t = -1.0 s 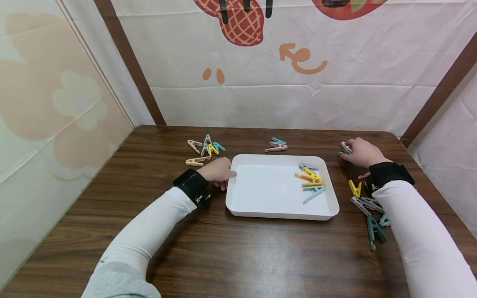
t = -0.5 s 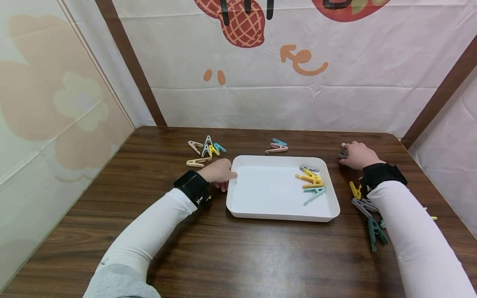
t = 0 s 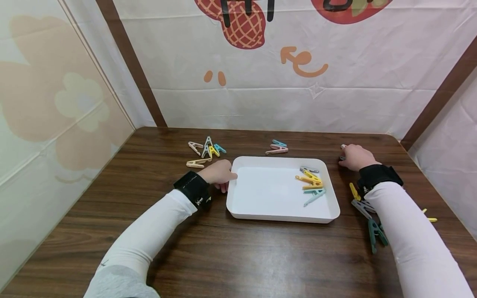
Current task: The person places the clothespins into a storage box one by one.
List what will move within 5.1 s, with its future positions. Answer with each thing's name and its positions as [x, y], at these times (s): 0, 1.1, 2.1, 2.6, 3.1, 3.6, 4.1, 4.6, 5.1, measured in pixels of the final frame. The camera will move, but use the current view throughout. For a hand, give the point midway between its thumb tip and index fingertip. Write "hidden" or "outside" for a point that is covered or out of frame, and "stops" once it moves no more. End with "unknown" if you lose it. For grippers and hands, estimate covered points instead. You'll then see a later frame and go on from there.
gray clothespin: [342, 157] [326, 154] [313, 199] [312, 200] [312, 202] [312, 202] [313, 202] [318, 202] [318, 202]
right hand: [331, 160] [313, 157] [304, 202] [303, 204] [302, 204] [305, 206] [304, 206] [305, 202] [321, 160]

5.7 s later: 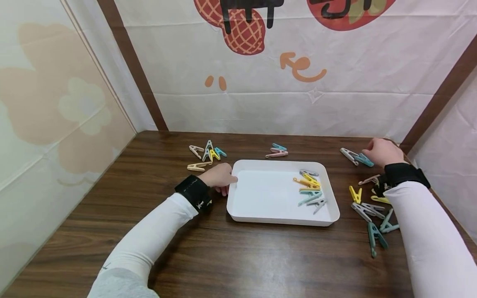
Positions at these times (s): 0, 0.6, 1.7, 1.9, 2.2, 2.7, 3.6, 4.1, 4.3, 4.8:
turquoise clothespin: [364, 160] [359, 158] hidden hidden hidden [353, 137] [318, 186] [318, 208] [317, 211] [314, 211]
right hand: [355, 151] [353, 155] [348, 158] [350, 157] [353, 148] [339, 139] [299, 190] [302, 214] stops

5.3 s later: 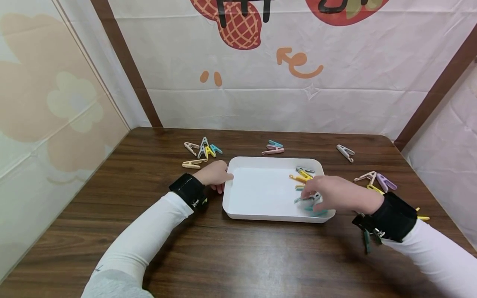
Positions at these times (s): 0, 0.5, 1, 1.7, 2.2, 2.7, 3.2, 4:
light gray clothespin: [346, 151] [346, 151] [346, 151] [342, 149] [342, 151] [341, 139] [315, 131] [284, 167]
right hand: [298, 205] [308, 163] [327, 138] [333, 155] [335, 158] [332, 145] [308, 136] [277, 170]

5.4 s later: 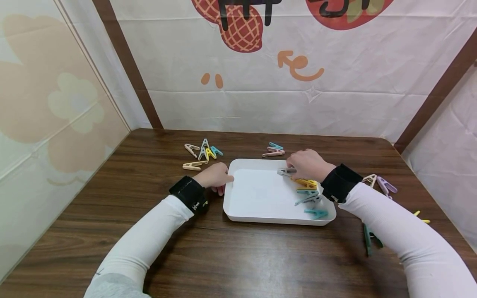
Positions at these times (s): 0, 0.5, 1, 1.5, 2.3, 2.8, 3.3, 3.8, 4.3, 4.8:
pale pink clothespin: hidden hidden [360, 181] [360, 181] [360, 177] [356, 174] [335, 152] [296, 157] [284, 176] [286, 180]
right hand: [281, 175] [286, 170] [309, 161] [342, 172] [350, 180] [345, 177] [322, 157] [284, 164] [274, 183] [278, 185]

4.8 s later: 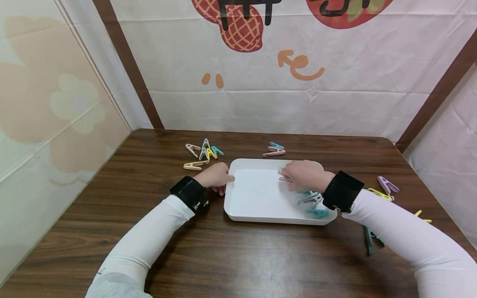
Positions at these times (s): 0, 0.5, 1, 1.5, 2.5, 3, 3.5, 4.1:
purple clothespin: [388, 185] [388, 185] [388, 185] [388, 185] [388, 185] [384, 177] [380, 170] [316, 169]
right hand: [279, 185] [277, 186] [277, 185] [302, 169] [374, 168] unknown

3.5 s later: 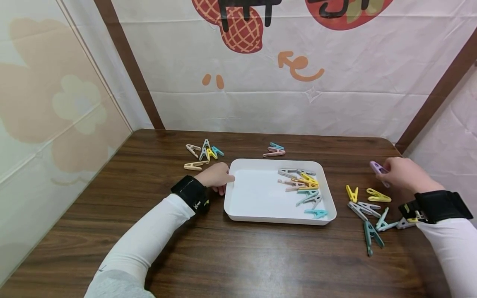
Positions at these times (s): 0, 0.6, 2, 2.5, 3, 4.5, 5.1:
purple clothespin: [379, 171] [315, 169] [295, 203] stops
yellow clothespin: [353, 194] [353, 194] [353, 194] [353, 194] [353, 194] [345, 179] [299, 170]
right hand: [369, 176] [309, 175] [288, 204] [291, 200] [317, 180] [339, 182] [294, 176]

